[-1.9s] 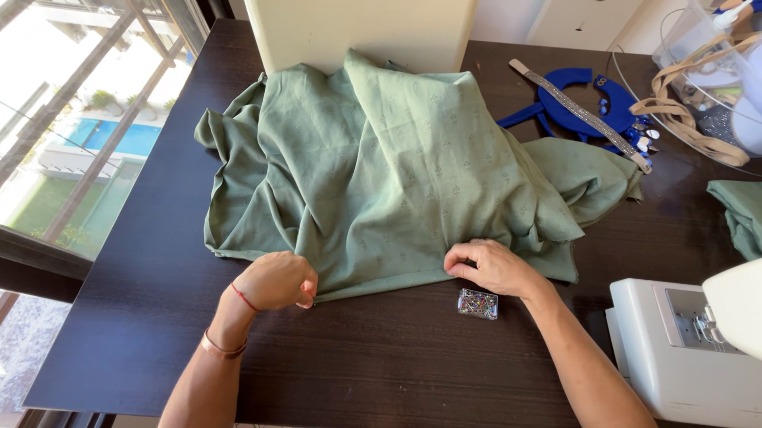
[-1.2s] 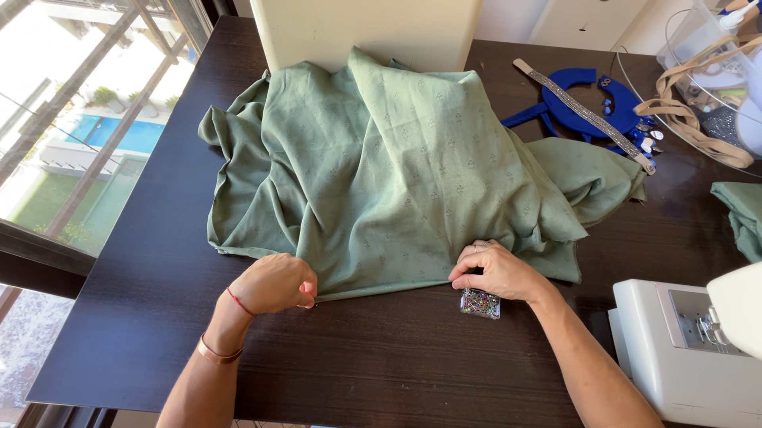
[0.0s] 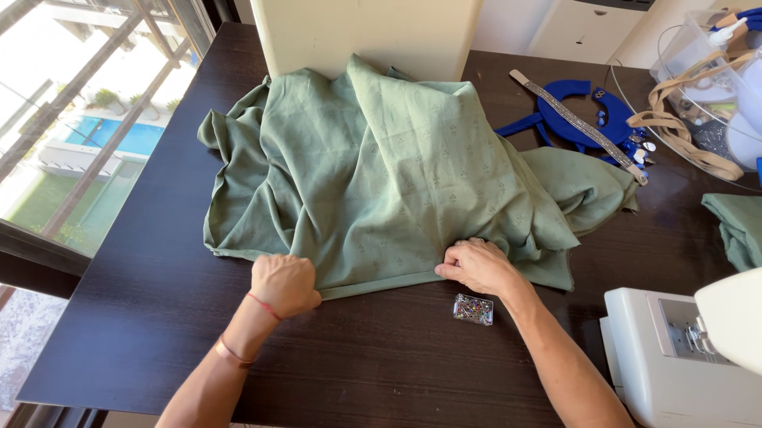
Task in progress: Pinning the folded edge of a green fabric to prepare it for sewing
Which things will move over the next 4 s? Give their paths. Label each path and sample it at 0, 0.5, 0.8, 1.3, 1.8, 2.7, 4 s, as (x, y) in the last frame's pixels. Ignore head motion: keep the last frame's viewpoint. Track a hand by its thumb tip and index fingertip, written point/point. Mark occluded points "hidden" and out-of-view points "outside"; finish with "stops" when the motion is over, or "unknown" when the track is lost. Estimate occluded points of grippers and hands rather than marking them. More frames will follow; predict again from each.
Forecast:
sewing pin: hidden hidden hidden hidden (477, 295) (437, 263) (432, 271)
left hand: (316, 293)/(298, 291) (431, 293)/(436, 281) (431, 292)/(434, 281) (430, 292)/(434, 282) (425, 296)/(426, 294) (427, 292)/(427, 293) (421, 295)/(424, 283)
right hand: (438, 270)/(453, 275) (437, 268)/(453, 273) (473, 288)/(479, 292) (469, 307)/(482, 308) (479, 299)/(487, 305) (446, 267)/(433, 259) (436, 272)/(436, 271)

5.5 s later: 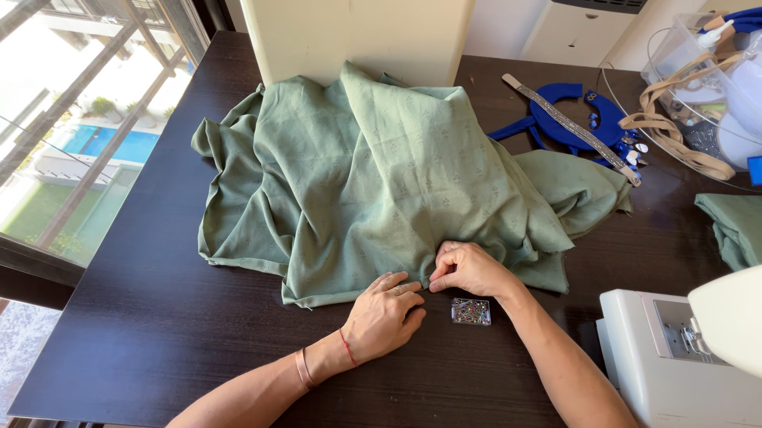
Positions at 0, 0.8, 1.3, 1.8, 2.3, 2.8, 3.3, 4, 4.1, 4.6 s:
green fabric: (393, 193) (395, 193) (393, 193) (393, 193) (394, 189) (392, 189) (401, 188) (401, 190) (377, 187) (394, 191)
left hand: (423, 310)/(421, 303) (422, 312)/(411, 309) (413, 312)/(413, 307) (414, 315)/(416, 306) (400, 292)/(398, 291) (397, 281)/(387, 262) (383, 190)/(386, 201) (405, 196)/(392, 167) (501, 208)/(504, 121) (437, 135)/(461, 88)
right hand: (429, 291)/(433, 285) (434, 291)/(435, 289) (433, 288)/(436, 288) (426, 289)/(431, 285) (472, 250)/(466, 245) (536, 277)/(543, 249) (479, 235)/(517, 215) (545, 140)/(545, 116) (520, 157)/(497, 138) (419, 194)/(435, 181)

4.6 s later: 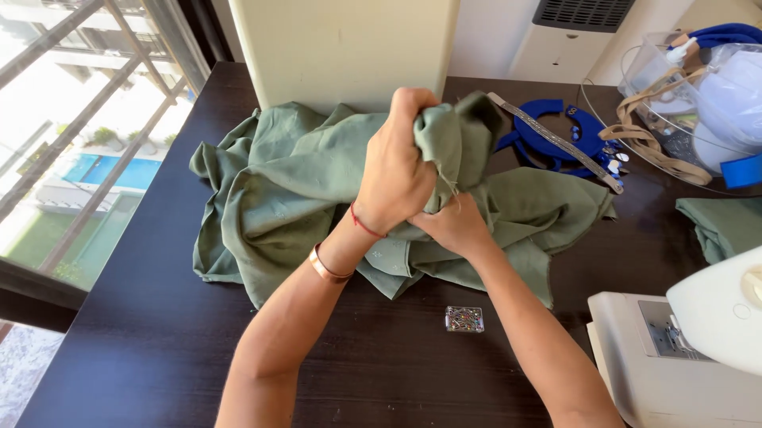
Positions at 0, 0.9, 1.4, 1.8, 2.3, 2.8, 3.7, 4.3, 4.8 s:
green fabric: (381, 202) (391, 187) (393, 184) (395, 176) (391, 190) (385, 189) (387, 197) (387, 204) (390, 206)
left hand: (417, 148)/(435, 106) (425, 239)/(400, 224) (443, 244)/(420, 223) (396, 233)/(373, 232) (353, 222)/(353, 214) (341, 269)/(321, 248) (245, 255)/(247, 258) (285, 281)/(291, 276) (317, 301)/(316, 293)
right hand: (405, 205)/(421, 193) (438, 276)/(422, 253) (432, 212)/(459, 187) (609, 139)/(557, 162) (489, 201)/(488, 187) (443, 268)/(451, 250) (533, 229)/(523, 213) (413, 306)/(418, 283) (446, 297)/(437, 291)

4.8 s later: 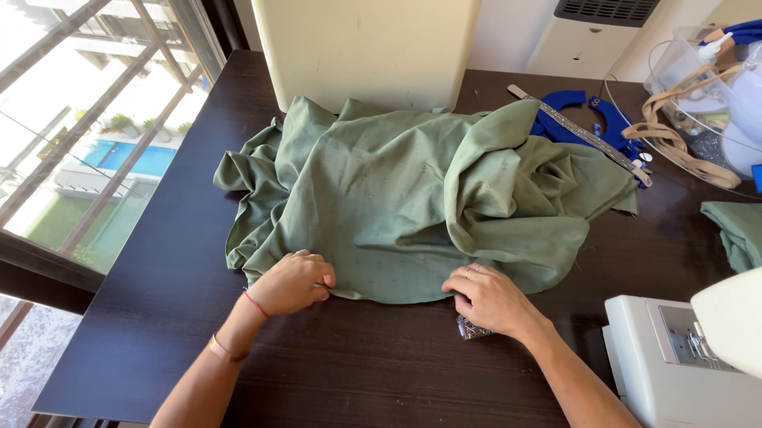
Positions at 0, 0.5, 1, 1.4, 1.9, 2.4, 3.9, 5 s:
left hand: (328, 296)/(328, 287) (323, 295)/(315, 291) (312, 298)/(304, 297) (310, 297)/(303, 296) (312, 289)/(306, 289) (318, 285)/(309, 287) (436, 305)/(442, 289) (434, 302)/(438, 291)
right hand: (459, 297)/(450, 290) (460, 290)/(462, 294) (454, 293)/(465, 297) (451, 295)/(461, 293) (451, 299)/(453, 295) (450, 278)/(460, 288) (446, 280)/(466, 286) (470, 346)/(468, 334)

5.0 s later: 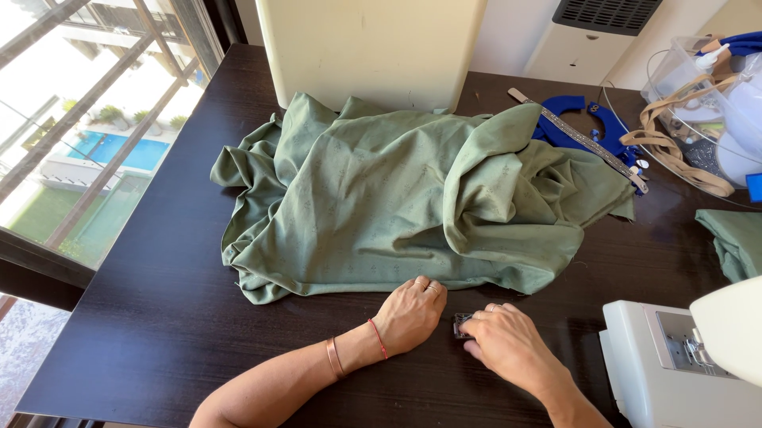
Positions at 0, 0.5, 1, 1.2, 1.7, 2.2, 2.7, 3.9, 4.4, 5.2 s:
sewing pin: hidden hidden hidden hidden (458, 312) (434, 275) (434, 285) (431, 291) (436, 288) (429, 289)
left hand: (434, 304)/(438, 292) (434, 304)/(438, 293) (433, 304)/(438, 292) (433, 304)/(438, 292) (433, 306)/(438, 297) (437, 307)/(432, 305) (427, 303)/(421, 307) (436, 309)/(423, 306) (444, 323)/(437, 294) (440, 322)/(425, 306)
right hand: (469, 348)/(467, 336) (454, 336)/(468, 333) (462, 333)/(468, 334) (455, 336)/(464, 335) (465, 315)/(459, 314) (443, 274)/(432, 274) (441, 287)/(442, 289) (436, 285)/(441, 291) (442, 284)/(443, 289) (430, 290)/(436, 284)

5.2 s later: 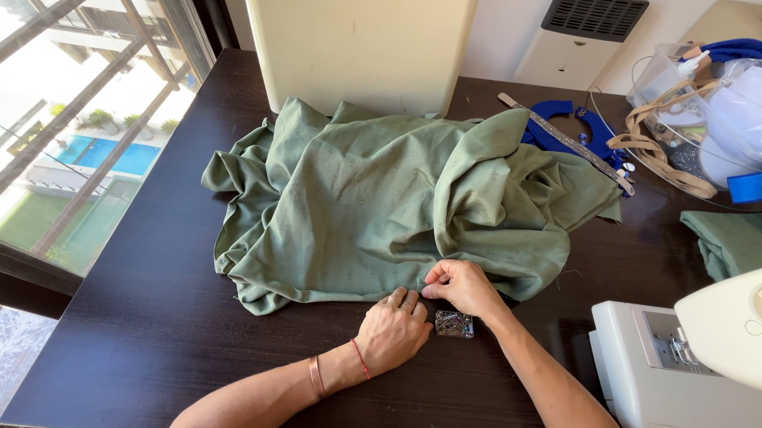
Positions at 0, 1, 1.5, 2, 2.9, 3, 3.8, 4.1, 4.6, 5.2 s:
small clear box of pins: (454, 325) (454, 325) (454, 325) (454, 325) (454, 325) (472, 326) (453, 373) stops
left hand: (432, 325)/(417, 310) (403, 323)/(393, 302) (341, 278)/(340, 268) (398, 307)/(400, 287) (335, 270)/(333, 265) (336, 271)/(334, 266) (350, 303)/(350, 292) (349, 302)/(355, 283) (348, 285)/(347, 283) (335, 285)/(331, 282)
right hand: (422, 294)/(427, 287) (458, 284)/(454, 276) (494, 303)/(494, 286) (478, 284)/(475, 286) (470, 303)/(472, 286) (465, 348)/(461, 314) (429, 319)/(428, 298) (401, 332)/(394, 313) (459, 284)/(474, 278) (439, 302)/(444, 297)

